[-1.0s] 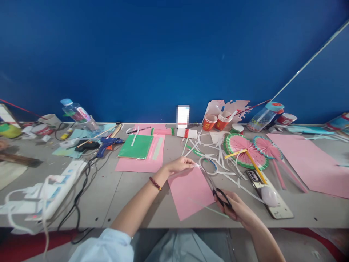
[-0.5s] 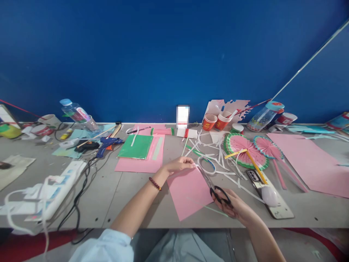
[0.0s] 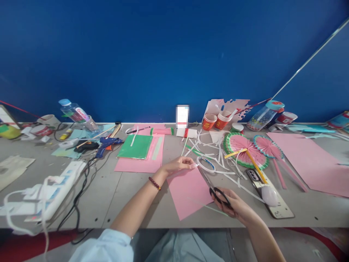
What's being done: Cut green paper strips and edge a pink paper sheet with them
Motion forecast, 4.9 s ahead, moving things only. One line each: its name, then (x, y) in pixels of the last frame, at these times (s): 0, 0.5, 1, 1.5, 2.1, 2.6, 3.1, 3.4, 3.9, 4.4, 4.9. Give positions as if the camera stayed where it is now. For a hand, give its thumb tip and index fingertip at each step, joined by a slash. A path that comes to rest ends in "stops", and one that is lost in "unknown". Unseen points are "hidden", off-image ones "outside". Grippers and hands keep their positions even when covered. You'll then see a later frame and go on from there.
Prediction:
black-handled scissors: (214, 192) (212, 188) (211, 186) stops
right hand: (214, 189)/(213, 200) (211, 190)/(213, 197) (209, 187)/(212, 194) (208, 187)/(209, 194) (207, 188)/(209, 195) (206, 189)/(207, 195) (206, 189)/(207, 196) (205, 188)/(207, 195) (205, 188)/(207, 195) (205, 188)/(207, 195) (208, 185)/(208, 195)

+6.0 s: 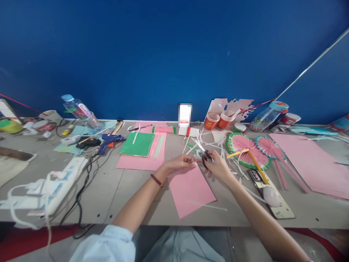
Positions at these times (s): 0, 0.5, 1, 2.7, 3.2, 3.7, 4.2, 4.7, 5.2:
square pink paper sheet: (191, 191) (179, 168) (170, 150) (187, 149) (197, 143) (195, 145) (187, 150) stops
black-handled scissors: (204, 154) (212, 151) (207, 154) (195, 167) stops
white tape backing strip: hidden hidden (156, 150) (171, 153) (181, 141) (181, 143) hidden hidden hidden
right hand: (202, 160)/(206, 156) (205, 154)/(213, 150) (204, 157)/(208, 151) (199, 157)/(204, 145) (206, 153)/(214, 142) (204, 155)/(205, 148) (187, 158)/(185, 155) (187, 159)/(185, 159) (187, 160)/(186, 159)

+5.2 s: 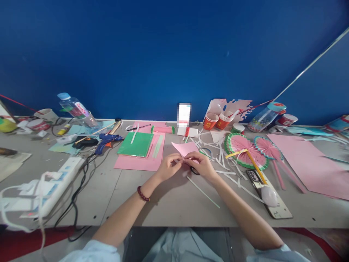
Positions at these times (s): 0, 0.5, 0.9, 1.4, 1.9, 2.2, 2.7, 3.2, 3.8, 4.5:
square pink paper sheet: (186, 149) (186, 151) (186, 149) (185, 148) (184, 148) (184, 148) (185, 147) (186, 148) (184, 153) (171, 193)
white tape backing strip: hidden hidden hidden hidden hidden hidden hidden (188, 155) (209, 144) (205, 146)
left hand: (184, 161)/(186, 164) (184, 158)/(183, 162) (183, 158)/(185, 162) (183, 159)/(185, 163) (183, 160)/(185, 163) (183, 160)/(186, 163) (184, 161)/(186, 164) (183, 163)/(186, 166) (168, 151)/(166, 157) (156, 172)/(152, 176)
right hand: (186, 160)/(185, 159) (185, 161)/(181, 159) (187, 159)/(183, 160) (186, 161)/(183, 160) (188, 161)/(183, 160) (187, 161)/(183, 161) (188, 161)/(184, 161) (194, 154)/(192, 155) (227, 138)/(226, 140) (212, 147)/(209, 147)

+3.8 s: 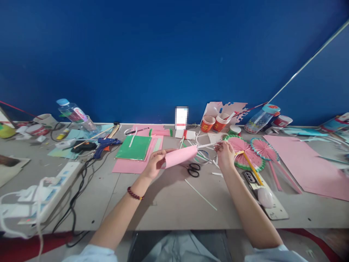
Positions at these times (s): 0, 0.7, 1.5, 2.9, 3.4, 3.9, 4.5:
square pink paper sheet: (181, 156) (169, 197) (171, 189) (169, 186) (169, 186) (168, 185) (180, 178)
thin green paper strip: hidden (190, 151) (190, 151) (189, 149) (188, 147) (205, 130) (187, 142)
left hand: (165, 154)/(163, 161) (154, 175)/(150, 179) (154, 170)/(155, 173) (153, 168)/(153, 172) (153, 168)/(153, 172) (157, 172)/(156, 167) (170, 157)/(169, 156)
right hand: (223, 140)/(222, 142) (209, 149)/(206, 149) (196, 146)/(193, 146) (187, 146)/(186, 147) (188, 145)/(187, 147) (206, 125)/(206, 125) (191, 143)/(188, 140)

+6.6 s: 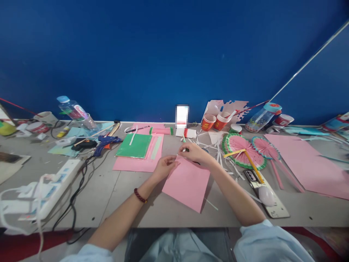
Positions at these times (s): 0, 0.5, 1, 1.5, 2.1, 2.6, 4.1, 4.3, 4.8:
square pink paper sheet: (187, 183) (186, 180) stops
thin green paper strip: (182, 149) (187, 142) (184, 144) (177, 153) stops
left hand: (181, 163)/(180, 159) (179, 161)/(178, 159) (178, 160)/(175, 156) stops
right hand: (181, 153)/(179, 155) (191, 142)/(185, 139) (186, 147)/(184, 149) (180, 151)/(181, 157) (179, 153)/(179, 158) (180, 153)/(178, 158) (179, 153)/(179, 157) (179, 153)/(179, 158) (176, 154)/(179, 158)

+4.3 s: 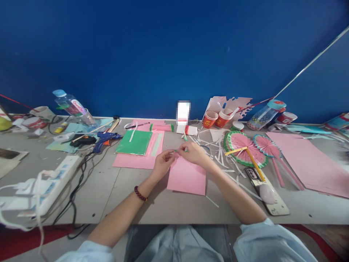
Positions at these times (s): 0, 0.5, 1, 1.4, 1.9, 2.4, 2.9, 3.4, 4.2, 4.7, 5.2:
square pink paper sheet: (187, 175) (188, 175) (188, 176) (189, 175) (188, 173) (187, 174) (183, 172) (181, 171) (180, 171) stops
left hand: (178, 156)/(176, 152) (178, 155)/(176, 152) (179, 156)/(177, 152) (179, 157)/(176, 152) (176, 154)/(176, 152) (174, 153)/(175, 155) (171, 151)/(172, 154) (170, 151)/(169, 155) (170, 150)/(168, 156) stops

